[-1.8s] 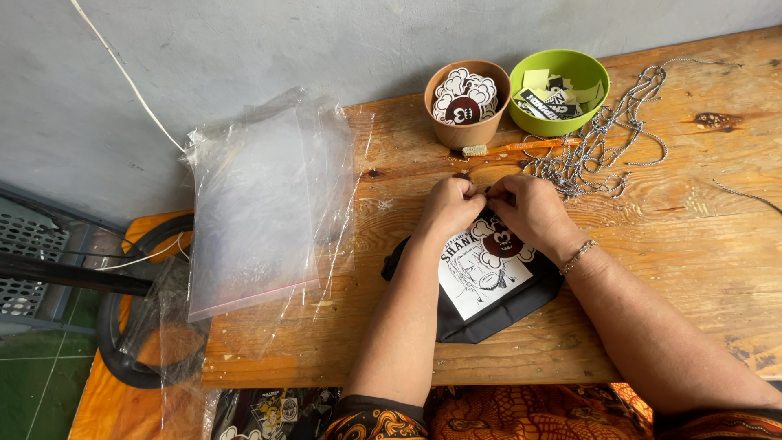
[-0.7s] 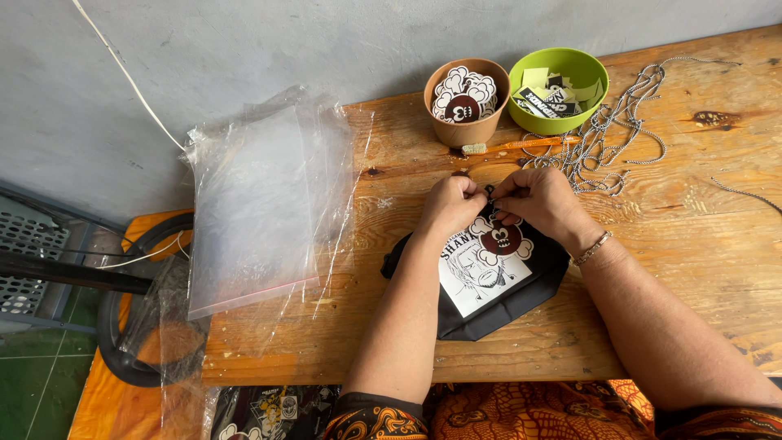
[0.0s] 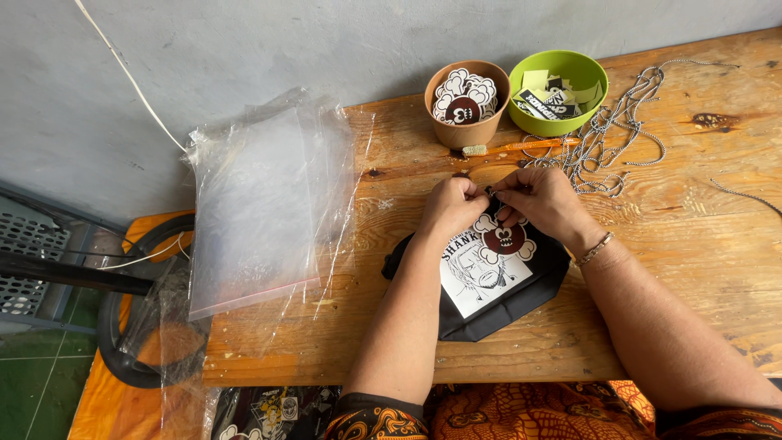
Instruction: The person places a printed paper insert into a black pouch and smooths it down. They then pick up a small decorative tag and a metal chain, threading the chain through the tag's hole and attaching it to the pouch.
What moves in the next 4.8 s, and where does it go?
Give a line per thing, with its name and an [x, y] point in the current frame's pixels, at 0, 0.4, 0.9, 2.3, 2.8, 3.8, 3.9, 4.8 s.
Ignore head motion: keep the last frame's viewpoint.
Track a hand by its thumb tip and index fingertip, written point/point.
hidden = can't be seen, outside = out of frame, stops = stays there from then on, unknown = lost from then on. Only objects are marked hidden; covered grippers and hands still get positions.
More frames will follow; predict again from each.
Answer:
short metal ball chain: [492, 197] [493, 198] hidden [496, 200] [498, 200] [503, 203] [509, 205] [507, 198]
left hand: [486, 201]/[487, 200] [486, 201]/[486, 200] [504, 197]/[492, 185] [498, 206]/[494, 188] [503, 218]/[498, 197] [505, 210]/[497, 204] [508, 214]/[503, 208] [512, 205]/[500, 199]
right hand: [499, 201]/[492, 194] [500, 203]/[493, 195] [501, 198]/[495, 194] [499, 203]/[496, 191] [500, 207]/[500, 185] [507, 212]/[504, 193] [511, 201]/[511, 185] [504, 192]/[505, 189]

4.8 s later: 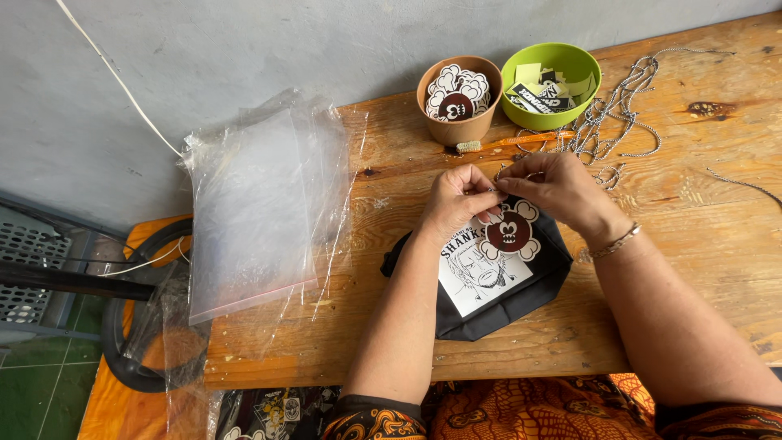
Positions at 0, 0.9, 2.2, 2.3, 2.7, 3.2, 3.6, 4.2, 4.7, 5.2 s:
short metal ball chain: [501, 193] [508, 199] [518, 204] [517, 203] [513, 201] [509, 196] [503, 203] [501, 205] [506, 209] [511, 214]
left hand: [506, 200]/[494, 195] [511, 218]/[504, 197] [516, 214]/[507, 215] [513, 206]/[503, 211] [505, 194]/[501, 203] [503, 196]/[501, 198] [498, 192]/[495, 187] [508, 228]/[490, 208] [526, 247]/[494, 212] [510, 226]/[502, 222]
right hand: [497, 187]/[498, 184] [508, 191]/[508, 188] [524, 194]/[530, 193] [529, 192]/[532, 194] [527, 196]/[531, 201] [516, 193]/[511, 189] [509, 205]/[500, 197] [511, 204]/[507, 199] [513, 215]/[513, 202] [518, 221]/[515, 213]

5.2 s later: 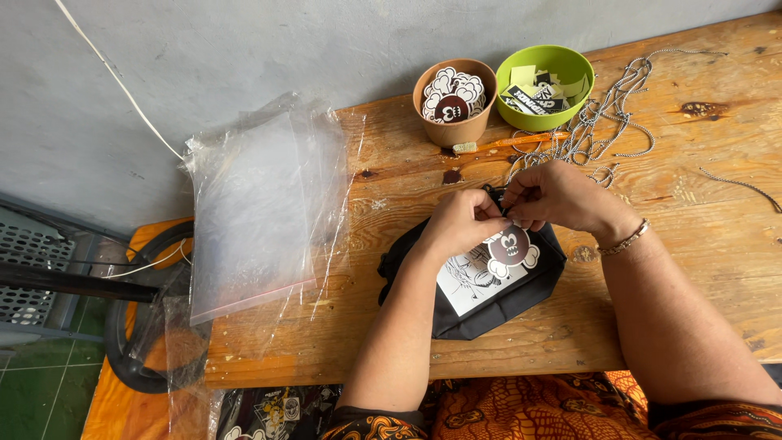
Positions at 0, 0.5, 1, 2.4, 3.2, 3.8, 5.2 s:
skull and crossbones tag: [510, 246] [508, 238] [498, 226] [509, 234] [522, 241] [516, 243] [513, 239]
short metal ball chain: [507, 214] [505, 207] [498, 188] [501, 192] [511, 211] [506, 213] [499, 198]
left hand: [506, 225]/[498, 221] [505, 213]/[502, 203] [496, 195]/[493, 174] [495, 197]/[486, 168] [495, 199]/[492, 194] [496, 188]/[497, 190] [481, 187]/[485, 190]
right hand: [514, 221]/[511, 213] [510, 212]/[510, 204] [505, 180]/[504, 189] [497, 189]/[504, 196] [512, 217]/[520, 223] [504, 217]/[516, 225] [503, 205]/[509, 214]

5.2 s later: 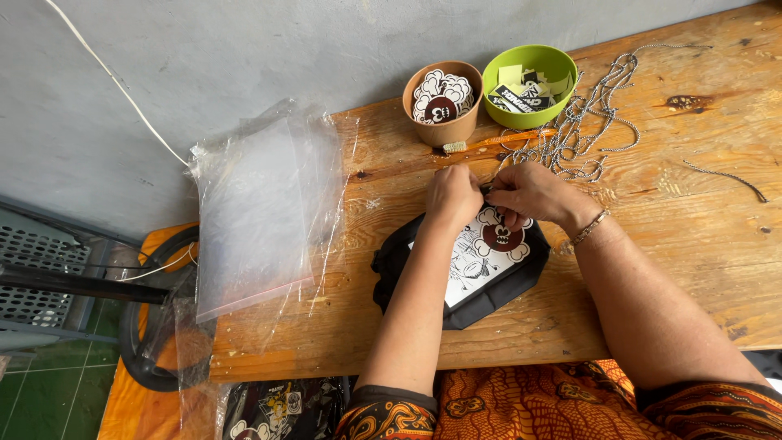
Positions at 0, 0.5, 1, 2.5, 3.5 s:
skull and crossbones tag: [502, 233] [492, 228] stops
left hand: [470, 184]/[475, 187] [478, 178]/[483, 172] [476, 182]/[479, 176] [466, 191]/[472, 177] [468, 189]/[465, 172]
right hand: [491, 200]/[497, 210] [490, 187]/[492, 194] [490, 170]/[488, 177] [485, 181]/[484, 178] [485, 184]/[485, 181]

